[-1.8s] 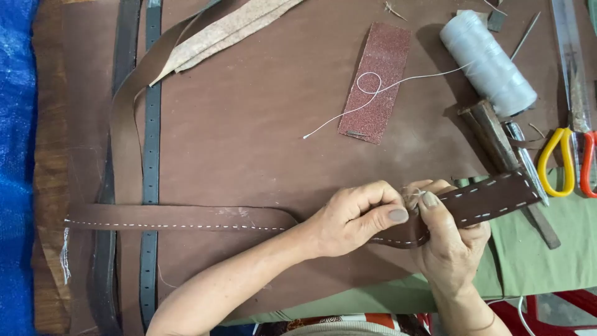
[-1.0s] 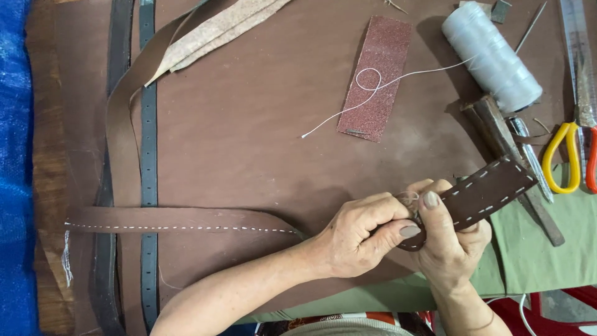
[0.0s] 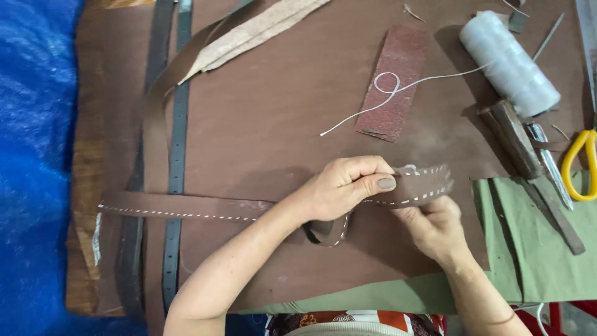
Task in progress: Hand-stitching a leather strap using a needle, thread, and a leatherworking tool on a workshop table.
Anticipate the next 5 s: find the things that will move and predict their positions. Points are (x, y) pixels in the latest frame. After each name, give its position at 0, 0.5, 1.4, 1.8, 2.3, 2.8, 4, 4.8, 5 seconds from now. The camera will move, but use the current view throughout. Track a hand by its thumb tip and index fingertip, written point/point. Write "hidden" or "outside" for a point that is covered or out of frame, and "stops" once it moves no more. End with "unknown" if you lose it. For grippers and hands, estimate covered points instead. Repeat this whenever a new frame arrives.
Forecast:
brown leather strap with white stitching: (322, 231) (314, 225) (310, 239) (312, 243) (312, 241) (318, 222) (320, 228) (320, 239) (326, 245)
wooden-handled stitching awl: hidden (404, 202) (389, 200) (389, 206) (396, 233) (402, 235) (406, 254) (401, 253) (400, 252)
white thread strand: (399, 90) (396, 87) (396, 88) (400, 86) (398, 88) (396, 89) (384, 93) stops
left hand: (394, 173)/(391, 185) (316, 126)/(328, 112) (354, 157)/(352, 159) (359, 167)/(358, 166) (358, 168)/(358, 166) (360, 172)/(359, 168) (356, 163)/(362, 155) (353, 153)/(359, 157) (376, 193)/(376, 191)
right hand: (393, 202)/(391, 195) (402, 199)/(403, 201) (384, 205)/(381, 194) (384, 208)/(378, 198) (392, 206)/(392, 202) (406, 203)/(377, 196) (398, 234)/(383, 237) (394, 230)/(378, 237) (393, 229)/(378, 238)

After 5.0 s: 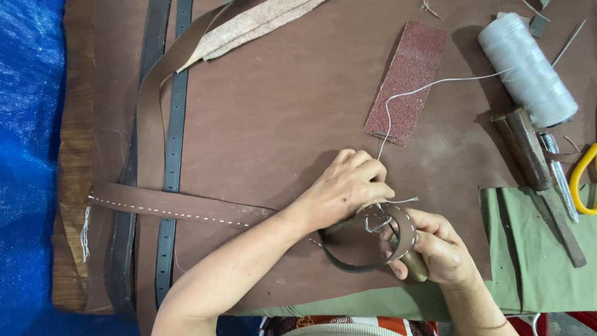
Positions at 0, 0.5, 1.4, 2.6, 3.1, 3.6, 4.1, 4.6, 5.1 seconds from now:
brown leather strap with white stitching: (334, 250) (333, 251) (324, 235) (323, 233) (323, 234) (322, 235) (329, 207) (346, 221) (329, 230)
wooden-handled stitching awl: (413, 261) (413, 261) (412, 248) (417, 248) (417, 248) (417, 249) (399, 228) (396, 217) (396, 217)
white thread strand: (401, 94) (401, 94) (434, 105) (450, 115) (449, 114) (448, 115) (453, 104) (455, 103) (449, 104)
left hand: (387, 198)/(387, 195) (384, 150)/(371, 139) (361, 156)/(394, 149) (372, 179)/(406, 174) (373, 169)/(390, 171) (373, 172)/(388, 174) (386, 160)/(392, 160) (388, 160)/(391, 159) (382, 157)/(387, 156)
right hand: (407, 236)/(390, 245) (402, 233)/(386, 246) (416, 210)/(386, 220) (413, 211)/(389, 221) (414, 213)/(390, 223) (412, 209)/(386, 224) (434, 185)/(401, 173) (390, 181)/(405, 152) (384, 179)/(398, 164)

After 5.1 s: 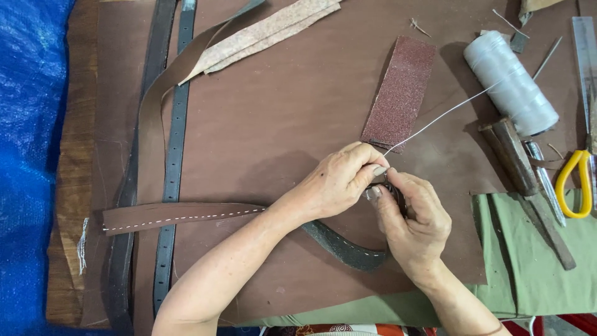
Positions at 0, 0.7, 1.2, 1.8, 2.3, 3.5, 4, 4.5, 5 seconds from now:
white thread strand: (440, 117) (441, 122) (441, 123) (446, 122) (445, 118) (445, 124) (447, 123) (451, 124) (443, 121)
left hand: (378, 167)/(383, 167) (375, 171)/(380, 164) (383, 165)/(382, 162) (388, 174)/(390, 173) (384, 179)/(384, 176) (386, 176)/(389, 171) (386, 168)/(393, 164) (385, 172)/(394, 165) (375, 156)/(384, 154)
right hand: (381, 189)/(393, 174) (384, 189)/(392, 177) (381, 191)/(388, 181) (379, 190)/(385, 182) (397, 182)/(404, 172) (391, 188)/(394, 176) (395, 189)/(396, 175) (392, 192)/(396, 177) (428, 184)/(408, 166)

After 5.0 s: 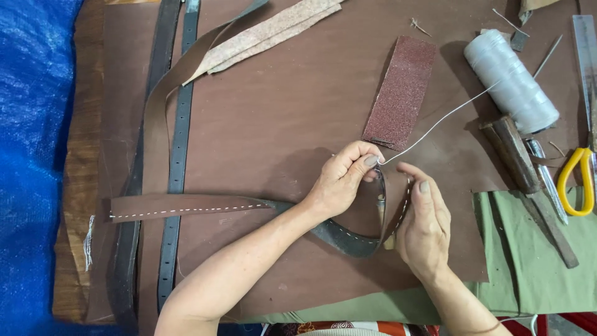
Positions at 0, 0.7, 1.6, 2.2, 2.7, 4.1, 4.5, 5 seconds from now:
brown leather strap with white stitching: (330, 233) (330, 239) (327, 241) (310, 240) (310, 238) (313, 242) stops
white thread strand: (440, 120) (445, 123) (448, 122) (443, 124) (450, 117) (454, 122) (461, 124) (456, 126)
left hand: (373, 156)/(382, 154) (380, 161)/(390, 162) (397, 191)/(383, 163) (379, 174)/(380, 164) (381, 174)/(383, 163) (389, 178)/(395, 169) (388, 179)/(394, 170) (386, 173)/(392, 173)
right hand: (426, 184)/(406, 166) (404, 200)/(390, 175) (400, 201)/(393, 175) (384, 198)/(394, 173) (415, 177)/(420, 156) (413, 160)/(415, 158) (414, 170)/(413, 165) (420, 182)/(415, 170)

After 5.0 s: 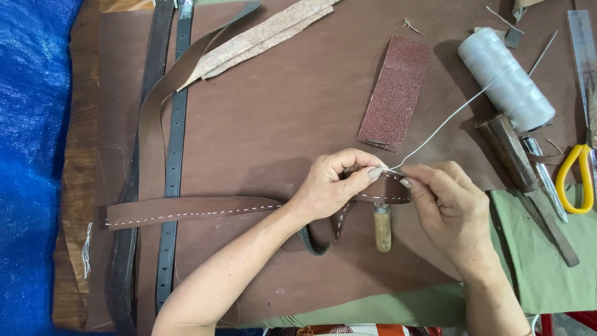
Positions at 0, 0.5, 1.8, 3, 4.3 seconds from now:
white thread strand: (444, 123) (440, 113) (444, 105) (450, 111) (442, 119)
right hand: (411, 180)/(405, 168) (399, 173)/(383, 170) (371, 164)/(361, 157) (393, 165)/(388, 159) (402, 183)/(398, 175)

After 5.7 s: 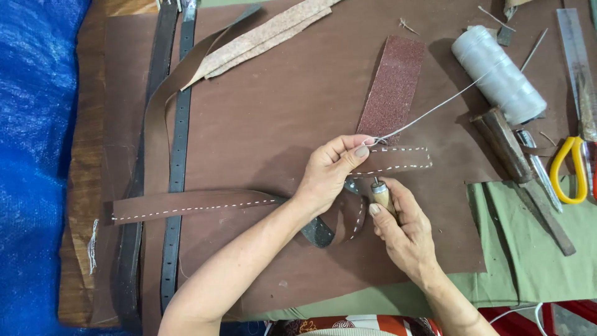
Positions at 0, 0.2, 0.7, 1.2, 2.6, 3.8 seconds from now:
brown leather strap with white stitching: (317, 233) (313, 232) (311, 242) (313, 241) (305, 241) (308, 239)
wooden-handled stitching awl: (382, 200) (388, 203) (395, 210) (392, 210) (383, 208) (388, 231)
white thread strand: (435, 108) (430, 111) (434, 111) (436, 113) (423, 106) (418, 115)
left hand: (367, 145)/(370, 138) (368, 155)/(378, 152) (370, 157)/(378, 157) (392, 200)/(371, 143) (353, 156)/(359, 149) (359, 168)/(368, 156)
right hand: (375, 206)/(378, 181) (379, 209)/(384, 187) (385, 216)/(397, 187) (383, 214)/(381, 194) (378, 207)/(374, 200) (380, 196)/(374, 166)

